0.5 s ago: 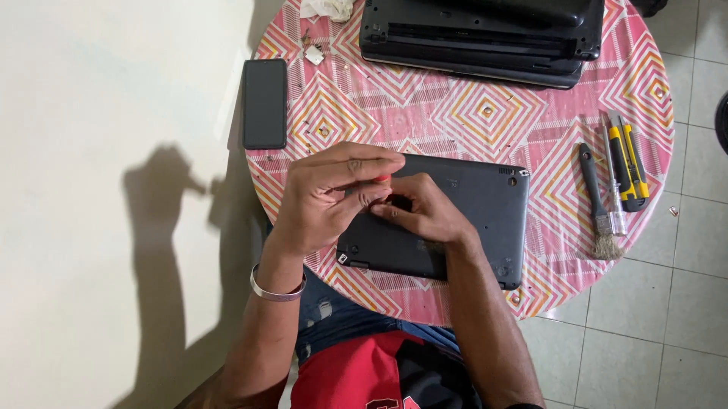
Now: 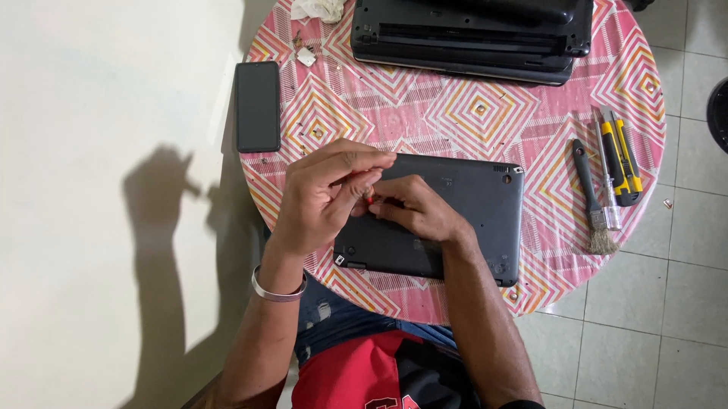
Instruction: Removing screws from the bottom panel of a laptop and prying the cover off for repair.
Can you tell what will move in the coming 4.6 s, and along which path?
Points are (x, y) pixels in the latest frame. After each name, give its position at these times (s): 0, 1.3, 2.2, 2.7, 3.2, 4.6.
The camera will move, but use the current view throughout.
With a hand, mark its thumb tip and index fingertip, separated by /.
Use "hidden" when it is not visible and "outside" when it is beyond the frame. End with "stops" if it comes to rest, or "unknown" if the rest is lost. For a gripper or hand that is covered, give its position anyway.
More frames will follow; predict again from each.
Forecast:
red-handled screwdriver: (371, 191) (364, 172) (373, 178) (374, 175) (372, 196) (393, 199)
left hand: (382, 171)/(393, 159) (400, 160)/(357, 154) (386, 164)/(391, 144) (392, 175)/(382, 148) (410, 182)/(382, 174) (386, 202)/(385, 164)
right hand: (359, 203)/(364, 214) (368, 205)/(365, 196) (366, 214)/(356, 192) (365, 217)/(360, 200) (347, 224)/(355, 185) (401, 187)/(361, 188)

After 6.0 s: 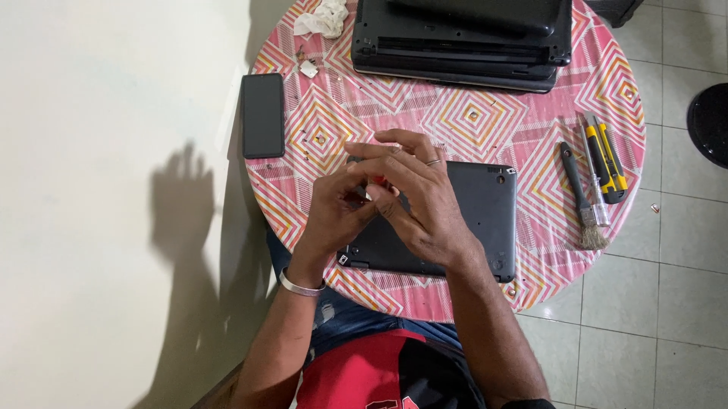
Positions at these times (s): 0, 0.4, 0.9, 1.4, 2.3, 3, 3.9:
red-handled screwdriver: (380, 183) (381, 189) (370, 194) (386, 184) (382, 177) (363, 189) (382, 180)
left hand: (395, 194)/(386, 185) (389, 194)/(387, 188) (387, 196)/(382, 194) (390, 197)/(386, 177) (401, 192)/(381, 177) (385, 180)/(375, 186) (396, 194)/(373, 183)
right hand: (368, 180)/(346, 167) (385, 180)/(362, 184) (382, 184)/(348, 184) (387, 178)/(361, 170) (378, 175)/(382, 167) (348, 196)/(354, 167) (366, 194)/(368, 167)

